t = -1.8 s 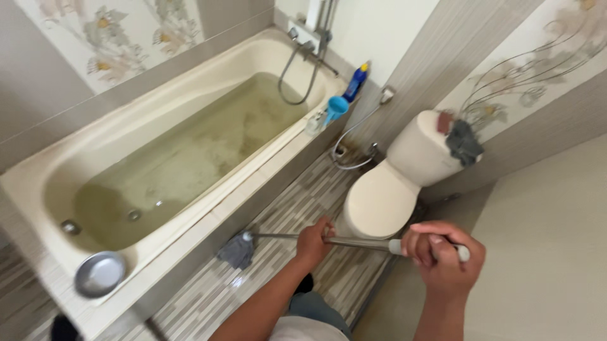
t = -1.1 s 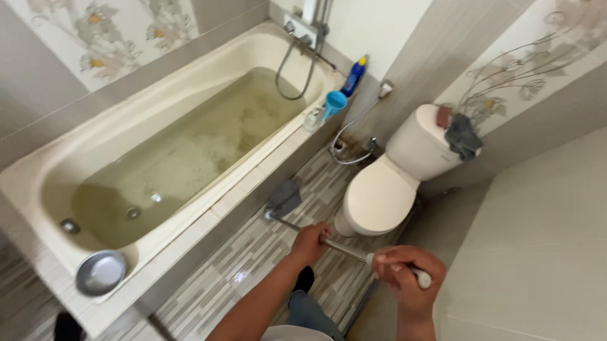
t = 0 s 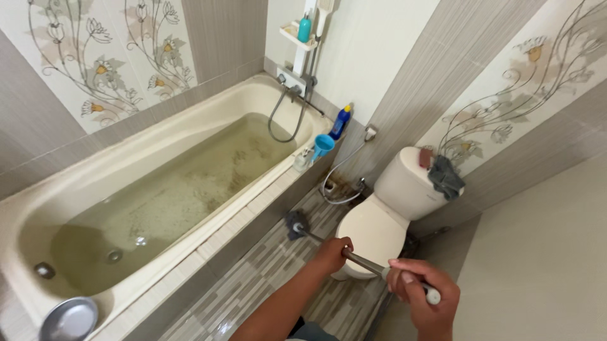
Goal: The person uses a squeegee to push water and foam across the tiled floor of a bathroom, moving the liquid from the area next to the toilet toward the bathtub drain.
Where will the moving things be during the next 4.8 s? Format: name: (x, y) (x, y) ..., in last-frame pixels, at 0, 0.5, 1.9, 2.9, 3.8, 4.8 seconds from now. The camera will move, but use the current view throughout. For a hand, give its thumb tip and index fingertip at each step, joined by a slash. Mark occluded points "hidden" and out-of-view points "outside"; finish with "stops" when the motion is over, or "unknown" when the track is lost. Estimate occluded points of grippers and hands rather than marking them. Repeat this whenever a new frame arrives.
mop with metal handle and grey head: (353, 257) (288, 302) (294, 294) (348, 271) (348, 252) (263, 319)
left hand: (348, 248)/(350, 248) (282, 303)/(282, 293) (287, 293)/(289, 290) (335, 271)/(337, 268) (340, 250)/(345, 239) (259, 327)/(259, 319)
right hand: (407, 269)/(397, 258) (363, 285)/(348, 276) (352, 297)/(339, 289) (409, 298)/(397, 286) (419, 270)/(407, 258) (318, 304)/(305, 303)

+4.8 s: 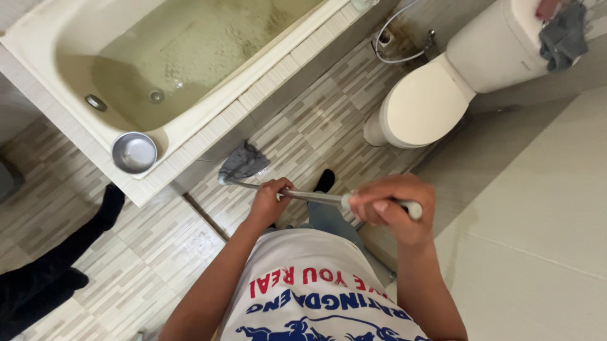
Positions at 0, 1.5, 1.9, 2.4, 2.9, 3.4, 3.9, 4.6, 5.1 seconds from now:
mop with metal handle and grey head: (298, 195) (356, 169) (287, 207) (407, 134) (423, 112) (324, 189) (329, 176) (438, 98) (353, 164)
left hand: (289, 196)/(290, 189) (344, 172)/(340, 171) (281, 196)/(270, 208) (394, 130)/(383, 140) (411, 112)/(399, 115) (314, 190)/(303, 191) (315, 178)/(312, 177) (427, 98)/(412, 104) (331, 164)/(336, 162)
right hand: (379, 202)/(360, 198) (483, 199)/(466, 185) (375, 202)/(353, 196) (594, 163)/(573, 136) (486, 155)/(477, 139) (423, 227)/(407, 219) (472, 180)/(440, 162) (498, 145)/(488, 127) (442, 231)/(427, 214)

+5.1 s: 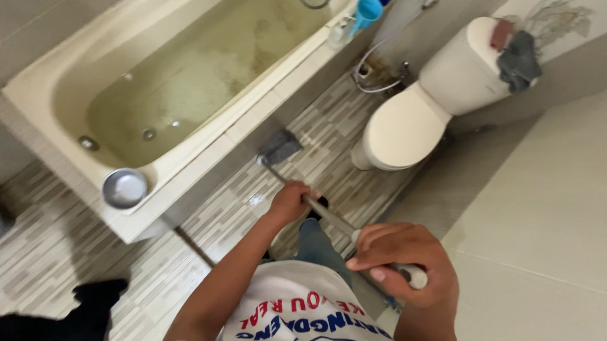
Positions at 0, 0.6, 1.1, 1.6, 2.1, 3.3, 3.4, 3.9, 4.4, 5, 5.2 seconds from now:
mop with metal handle and grey head: (317, 207) (276, 222) (405, 150) (382, 163) (262, 234) (388, 154) (378, 165) (280, 236) (305, 213) (401, 155) (388, 166)
left hand: (306, 202)/(311, 201) (272, 219)/(270, 221) (395, 142)/(376, 153) (368, 164)/(367, 163) (262, 232)/(254, 237) (379, 148)/(368, 153) (364, 160)/(358, 163) (279, 229)/(269, 232) (304, 205)/(290, 212) (394, 148)/(377, 149) (377, 161)/(367, 161)
right hand: (377, 276)/(360, 261) (358, 228)/(336, 220) (511, 190)/(501, 165) (448, 198)/(439, 187) (326, 227)/(306, 226) (442, 194)/(430, 177) (432, 205)/(420, 189) (332, 280)/(310, 278) (409, 228)/(384, 216) (454, 204)/(434, 185) (439, 218)/(426, 202)

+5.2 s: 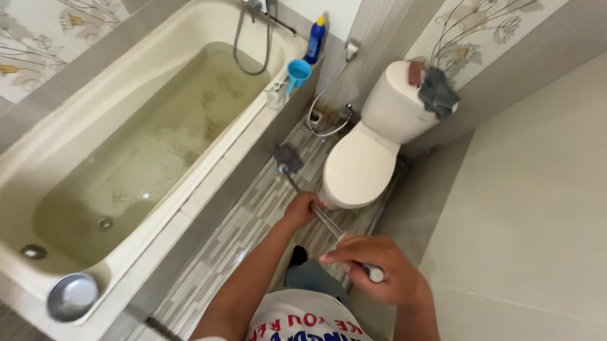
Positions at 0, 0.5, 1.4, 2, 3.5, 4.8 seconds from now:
mop with metal handle and grey head: (322, 216) (234, 316) (323, 215) (297, 238) (322, 205) (328, 191)
left hand: (324, 206)/(315, 207) (256, 292)/(234, 299) (324, 201)/(312, 209) (304, 223)/(289, 228) (328, 194)/(318, 198) (337, 185)/(324, 193)
right hand: (348, 269)/(326, 259) outside (393, 252)/(373, 227) (321, 301)/(301, 286) (343, 249)/(328, 237) (404, 224)/(386, 222)

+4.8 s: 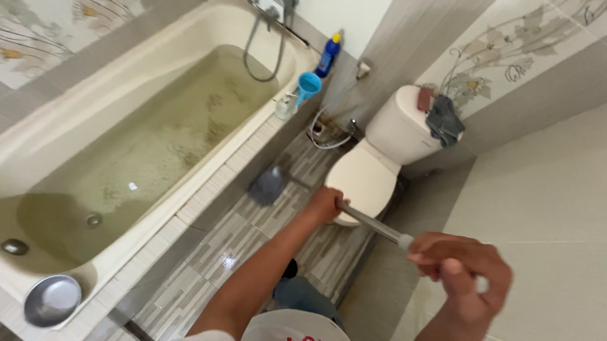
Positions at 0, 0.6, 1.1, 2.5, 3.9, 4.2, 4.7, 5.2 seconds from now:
mop with metal handle and grey head: (349, 210) (313, 243) (240, 301) (282, 283) (322, 217) (288, 280) (245, 296) (347, 200)
left hand: (349, 201)/(336, 208) (314, 239)/(302, 241) (250, 286)/(239, 300) (286, 268)/(283, 270) (325, 207)/(317, 211) (290, 276)/(283, 273) (246, 281)/(237, 288) (342, 195)/(328, 197)
right hand: (451, 261)/(427, 255) (377, 290)/(362, 279) (311, 291)/(288, 278) outside (362, 267)/(341, 256) outside (337, 300)/(316, 288) (438, 251)/(431, 227)

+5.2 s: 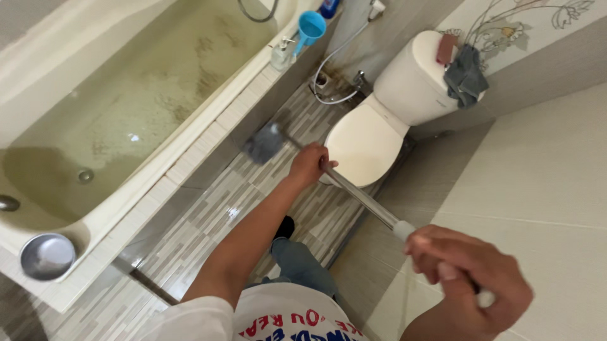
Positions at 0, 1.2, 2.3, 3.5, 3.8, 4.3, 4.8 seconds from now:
mop with metal handle and grey head: (338, 177) (225, 273) (309, 210) (345, 185) (343, 170) (256, 272) (248, 257)
left hand: (336, 165)/(321, 167) (233, 248)/(227, 256) (306, 189)/(305, 190) (342, 169)/(323, 178) (345, 156)/(330, 160) (267, 241)/(251, 251) (255, 235)/(241, 247)
right hand: (438, 262)/(433, 236) (307, 309)/(282, 293) (351, 312)/(328, 301) (445, 251)/(434, 232) (386, 279)/(363, 258) outside (341, 317)/(321, 291)

